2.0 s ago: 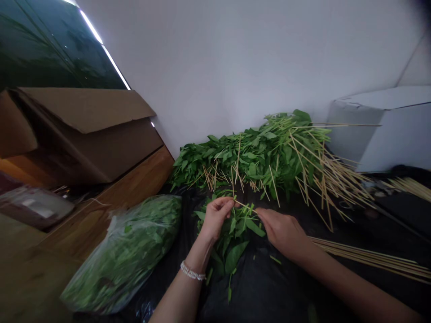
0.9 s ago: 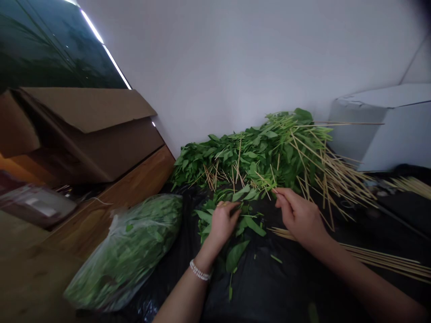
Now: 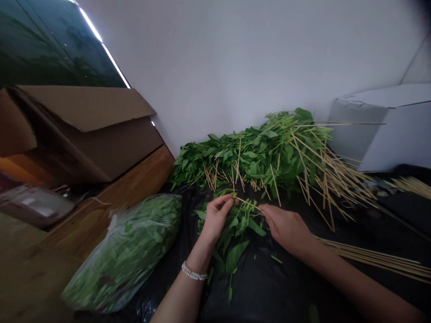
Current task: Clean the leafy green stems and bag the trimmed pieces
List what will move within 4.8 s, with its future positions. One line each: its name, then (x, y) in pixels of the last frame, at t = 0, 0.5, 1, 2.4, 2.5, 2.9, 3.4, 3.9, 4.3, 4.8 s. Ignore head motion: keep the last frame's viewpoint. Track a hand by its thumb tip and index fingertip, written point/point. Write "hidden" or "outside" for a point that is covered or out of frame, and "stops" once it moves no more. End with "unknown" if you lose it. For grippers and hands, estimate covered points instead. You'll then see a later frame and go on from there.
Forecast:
bamboo skewer with leafy greens: (249, 204) (248, 205) (247, 206) (273, 177) (272, 178) (266, 183) (247, 205) stops
leafy green sprig: hidden hidden hidden (231, 205) (231, 205) (228, 199) (227, 208) (226, 211) stops
left hand: (235, 200)/(235, 195) (236, 201)/(237, 198) (238, 202)/(237, 198) (229, 207)/(238, 200) (228, 208)/(237, 202) (228, 202)/(230, 200) (232, 199)/(233, 194) (233, 200)/(233, 196) (233, 200)/(232, 198) (237, 202)/(236, 198)
right hand: (268, 215)/(257, 214) (266, 216)/(257, 215) (263, 217)/(256, 219) (290, 189)/(282, 188) (287, 191)/(280, 189) (280, 195)/(273, 195) (263, 214)/(258, 219) stops

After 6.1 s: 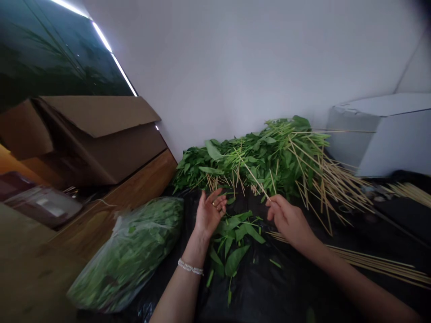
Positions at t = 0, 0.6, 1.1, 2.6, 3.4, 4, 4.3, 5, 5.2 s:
bamboo skewer with leafy greens: (245, 166) (236, 173) (235, 152) hidden hidden hidden hidden hidden hidden
bamboo skewer with leafy greens: hidden hidden hidden (310, 239) (292, 223) (289, 224) stops
left hand: (208, 191)/(221, 191) (258, 193)/(261, 196) (237, 164)/(239, 168) (223, 201)/(222, 192) (217, 197)/(223, 192) (222, 197)/(226, 196) (215, 195)/(220, 197) (220, 203)/(223, 205) (216, 209)/(218, 210)
right hand: (271, 205)/(266, 208) (263, 212)/(257, 210) (259, 219)/(252, 212) (298, 232)/(297, 236) (272, 216)/(271, 221) (269, 218)/(267, 222) stops

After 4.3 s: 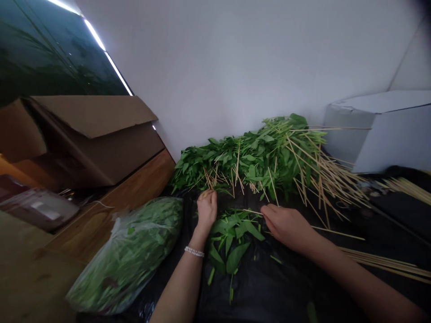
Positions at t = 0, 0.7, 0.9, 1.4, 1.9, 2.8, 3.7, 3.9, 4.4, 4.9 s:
bamboo skewer with leafy greens: (290, 221) (289, 221) (288, 223) (288, 223) (288, 214) (271, 219) (261, 219) (261, 218) (260, 218) (254, 215)
leafy green sprig: hidden hidden hidden (215, 255) (236, 190) (240, 224) (237, 226) stops
left hand: (215, 194)/(219, 197) (220, 203)/(223, 204) (216, 208)/(218, 209) (207, 260)/(207, 259) (218, 198)/(216, 194) (233, 208)/(233, 203) (236, 211)/(234, 206) (237, 210)/(235, 204) (237, 210)/(236, 208) (241, 212)/(240, 210)
right hand: (269, 217)/(267, 221) (269, 217)/(267, 221) (269, 219)/(267, 223) (268, 219)/(266, 224) (271, 207)/(268, 208) (264, 219)/(253, 213) (264, 222)/(253, 218) (263, 221)/(252, 217) (263, 221)/(253, 220) (257, 221)/(250, 219)

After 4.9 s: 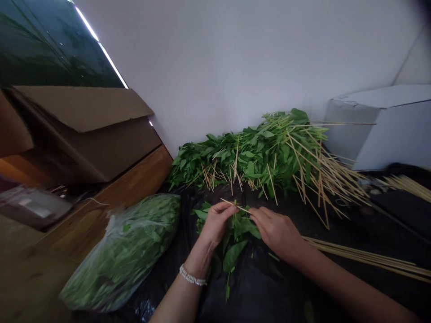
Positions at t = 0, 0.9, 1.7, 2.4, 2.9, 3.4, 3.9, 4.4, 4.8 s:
bamboo skewer with leafy greens: (252, 213) (268, 187) (248, 206) (248, 206) (248, 207) (248, 209) stops
leafy green sprig: (238, 225) (275, 203) (242, 227) stops
leafy green sprig: hidden (235, 214) (223, 215) (223, 216) (223, 218) (224, 219) (225, 219) (226, 221) (232, 231)
left hand: (239, 209)/(238, 207) (236, 213)/(240, 206) (224, 199)/(224, 196) (223, 198)/(223, 196) (224, 199)/(224, 197) (225, 201)/(226, 199) (228, 201)/(229, 199) (230, 202)/(231, 204) (241, 209)/(242, 210)
right hand: (255, 218)/(248, 216) (277, 200)/(268, 196) (265, 216)/(248, 207) (265, 215)/(249, 207) (264, 216)/(250, 208) (266, 219)/(250, 211) (266, 219)/(250, 211) (264, 221)/(250, 215) (261, 222)/(248, 216)

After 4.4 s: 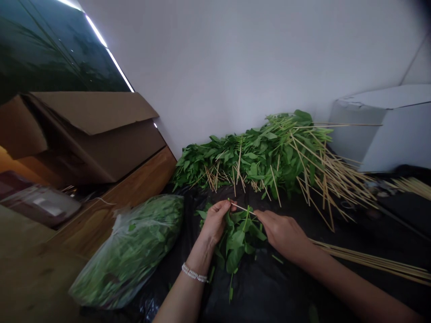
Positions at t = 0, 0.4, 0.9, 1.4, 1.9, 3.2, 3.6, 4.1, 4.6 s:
bamboo skewer with leafy greens: (251, 213) (250, 213) (270, 187) (265, 189) (255, 198) (249, 207) stops
leafy green sprig: (230, 222) (235, 232) hidden hidden hidden hidden hidden hidden hidden
leafy green sprig: hidden hidden hidden (227, 214) (227, 205) (226, 215) stops
left hand: (233, 203)/(234, 204) (244, 210)/(245, 212) (225, 203)/(226, 202) (223, 209)/(226, 207) (219, 199)/(219, 196) (230, 202)/(230, 195) (226, 200)/(231, 197) (227, 201)/(229, 198) (228, 202)/(229, 200)
right hand: (267, 222)/(253, 216) (264, 224)/(251, 217) (284, 201)/(273, 194) (280, 202)/(270, 196) (273, 211)/(261, 205) (271, 219)/(256, 213) stops

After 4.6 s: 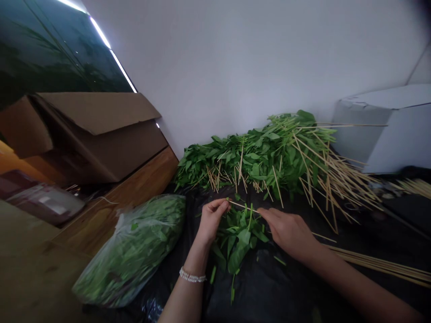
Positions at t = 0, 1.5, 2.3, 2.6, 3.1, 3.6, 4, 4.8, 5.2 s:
bamboo skewer with leafy greens: (251, 210) (260, 194) (249, 209) (249, 209) (250, 211) (248, 213) (256, 194) (271, 179) (264, 184)
short leafy stem piece: hidden hidden hidden hidden hidden hidden hidden (217, 212) (221, 200)
left hand: (230, 203)/(231, 200) (230, 207)/(230, 207) (227, 202)/(227, 199) (228, 203)/(227, 200) (231, 205)/(231, 202) (233, 207)/(233, 205) (223, 201)/(225, 201) (216, 218)/(214, 213) (223, 204)/(220, 201)
right hand: (273, 220)/(257, 213) (277, 207)/(267, 199) (270, 219)/(256, 213) (269, 220)/(256, 213) (269, 221)/(255, 215) (269, 223)/(254, 217) (278, 210)/(266, 202) (288, 196)/(279, 191) (282, 200)/(274, 195)

